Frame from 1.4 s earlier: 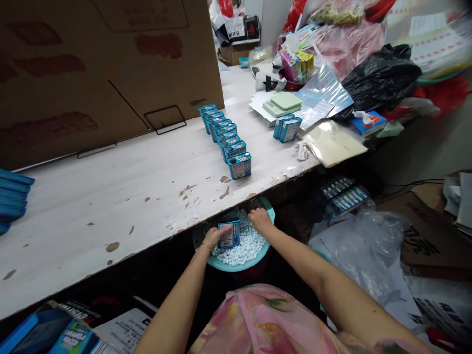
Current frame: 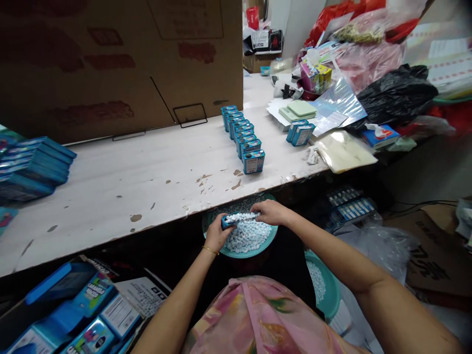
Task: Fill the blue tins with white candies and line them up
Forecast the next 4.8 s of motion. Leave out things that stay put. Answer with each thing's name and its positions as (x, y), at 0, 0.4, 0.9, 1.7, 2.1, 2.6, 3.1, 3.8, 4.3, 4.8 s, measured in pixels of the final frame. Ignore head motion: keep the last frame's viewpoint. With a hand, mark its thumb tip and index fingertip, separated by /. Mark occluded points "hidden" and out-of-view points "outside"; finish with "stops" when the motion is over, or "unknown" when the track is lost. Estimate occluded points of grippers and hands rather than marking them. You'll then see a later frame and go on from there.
metal scoop: (245, 217) (239, 218) (261, 218) (243, 218) (235, 217) (243, 212) (252, 222) (241, 218) (247, 214) (249, 221)
blue candy tin: (228, 222) (229, 223) (220, 229) (224, 223) (227, 222) (223, 221) (234, 227) (229, 223) (225, 221) (233, 225)
left hand: (235, 227)/(230, 216) (235, 228)/(232, 217) (221, 223)/(216, 221) (231, 226)/(225, 217) (233, 227)/(229, 217) (230, 225)/(223, 217) (231, 221)/(226, 217) (236, 226)/(231, 217) (230, 226)/(223, 217) (231, 221)/(226, 216)
right hand: (258, 220)/(250, 214) (245, 218)/(243, 213) (270, 219)/(266, 218) (256, 219)/(250, 213) (248, 217)/(247, 215) (259, 212)/(255, 210) (253, 226)/(250, 220) (253, 217)/(250, 214) (262, 214)/(258, 211) (249, 224)/(248, 220)

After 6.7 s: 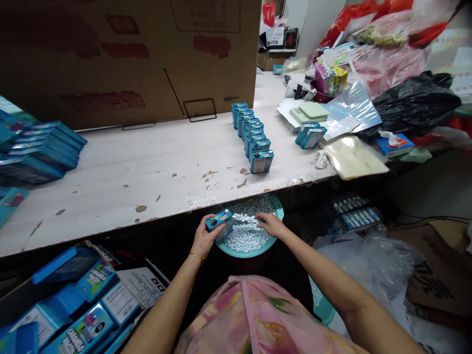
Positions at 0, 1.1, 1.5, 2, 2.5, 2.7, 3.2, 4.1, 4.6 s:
metal scoop: (246, 220) (253, 210) (228, 217) (254, 175) (242, 224) (221, 236) (230, 236) (249, 219) (248, 218)
blue candy tin: (219, 223) (228, 220) (228, 220) (260, 173) stops
blue candy tin: (64, 265) (64, 265) (64, 265) (66, 265) (76, 276) (129, 257) (233, 257) (222, 223) (230, 222)
left hand: (225, 226)/(218, 217) (227, 227)/(227, 216) (229, 230)/(217, 208) (78, 270)/(52, 256) (47, 276)/(43, 263) (97, 261)/(101, 252) (228, 258)/(229, 244) (222, 225)/(219, 217) (235, 227)/(232, 217)
right hand: (258, 226)/(255, 218) (268, 216)/(263, 209) (250, 215)/(238, 205) (263, 186)/(257, 171) (249, 238)/(247, 230) (226, 253)/(224, 247) (242, 252)/(238, 242) (257, 223)/(254, 217) (259, 220)/(257, 214)

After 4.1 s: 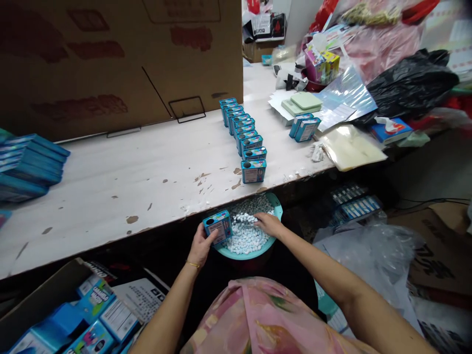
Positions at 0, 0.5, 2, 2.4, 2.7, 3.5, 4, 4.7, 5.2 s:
metal scoop: (246, 219) (245, 220) (243, 222) (236, 222) (246, 217) (246, 217) (239, 222) (259, 223) (248, 223)
left hand: (218, 230)/(215, 221) (232, 230)/(228, 220) (225, 231)/(221, 222) (228, 232)/(226, 221) (226, 231)/(222, 221) (216, 232)/(211, 223) (228, 232)/(225, 222) (225, 227)/(221, 222) (216, 233)/(210, 224)
right hand: (256, 223)/(252, 217) (256, 222)/(253, 215) (257, 221)/(251, 216) (246, 222)/(249, 219) (260, 219)/(257, 214) (258, 223)/(254, 217) (252, 223)/(250, 219) (266, 224)/(264, 222) (261, 226)/(257, 221)

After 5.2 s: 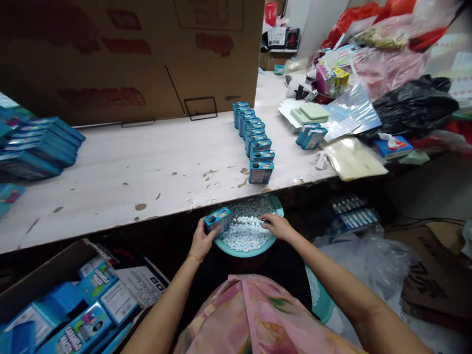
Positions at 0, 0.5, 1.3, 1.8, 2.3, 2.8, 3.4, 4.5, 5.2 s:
metal scoop: (251, 221) (241, 222) (216, 231) (233, 205) (248, 171) (259, 172) (245, 227) (266, 225) (247, 214)
blue candy tin: (218, 221) (229, 225) (234, 225) (237, 217) (258, 179) (265, 171) stops
blue candy tin: (97, 281) (97, 281) (97, 281) (97, 281) (97, 281) (94, 280) (98, 281) (221, 285) (212, 232)
left hand: (220, 227)/(215, 218) (231, 231)/(230, 219) (238, 228)/(235, 220) (239, 223)/(234, 212) (217, 217)/(211, 202) (81, 273)/(63, 270) (99, 295)/(87, 277) (218, 311)/(222, 268) (215, 237)/(212, 226)
right hand: (263, 226)/(259, 220) (251, 225)/(254, 223) (242, 226)/(235, 226) (251, 215)/(243, 209) (267, 174)/(259, 169) (270, 181)/(262, 169) (253, 237)/(251, 230) (277, 224)/(273, 224) (260, 221)/(255, 216)

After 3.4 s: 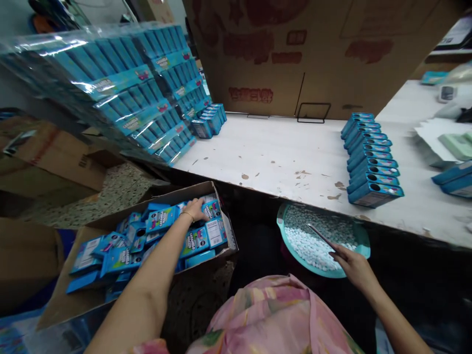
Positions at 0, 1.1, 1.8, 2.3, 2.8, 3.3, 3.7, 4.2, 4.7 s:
metal scoop: (322, 238) (342, 251) (328, 228) (336, 226) (335, 222) (341, 242) (321, 234) (335, 227) (339, 228)
blue candy tin: (208, 209) (284, 272) (291, 223) (308, 223) (307, 223) (303, 223) (302, 219) (306, 221) (305, 221)
left hand: (209, 218)/(205, 204) (285, 291)/(290, 259) (296, 229)/(292, 218) (311, 230)/(314, 217) (308, 230)/(312, 218) (307, 228)/(304, 216) (307, 226)/(302, 214) (308, 229)/(312, 216) (306, 228)/(310, 215)
right hand: (331, 254)/(327, 245) (360, 259)/(350, 256) (342, 242)/(335, 234) (351, 235)/(344, 230) (349, 231)/(345, 229) (352, 249)/(348, 245) (331, 242)/(328, 235) (350, 237)/(344, 230) (355, 237)/(351, 233)

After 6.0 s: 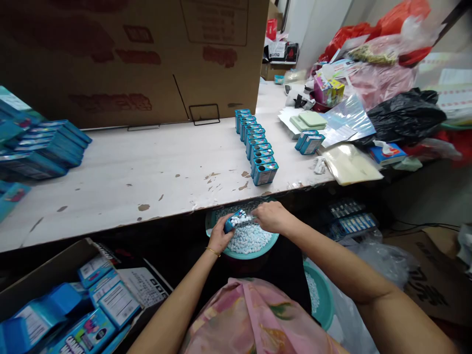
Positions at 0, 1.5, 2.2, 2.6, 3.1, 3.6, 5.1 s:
metal scoop: (244, 217) (247, 218) (252, 218) (249, 224) (248, 215) (241, 214) (255, 220)
blue candy tin: (232, 222) (226, 223) (230, 222) (234, 223) (227, 222) (231, 221) (270, 177)
left hand: (233, 229)/(234, 215) (231, 230)/(228, 217) (231, 229)/(230, 216) (236, 226)/(231, 218) (230, 227)/(227, 214) (231, 227)/(232, 213) (270, 180)/(258, 168)
right hand: (255, 220)/(256, 218) (263, 220)/(257, 215) (265, 220)/(265, 217) (253, 228)/(251, 224) (262, 219)/(257, 214) (250, 216)/(251, 216) (269, 226)/(263, 222)

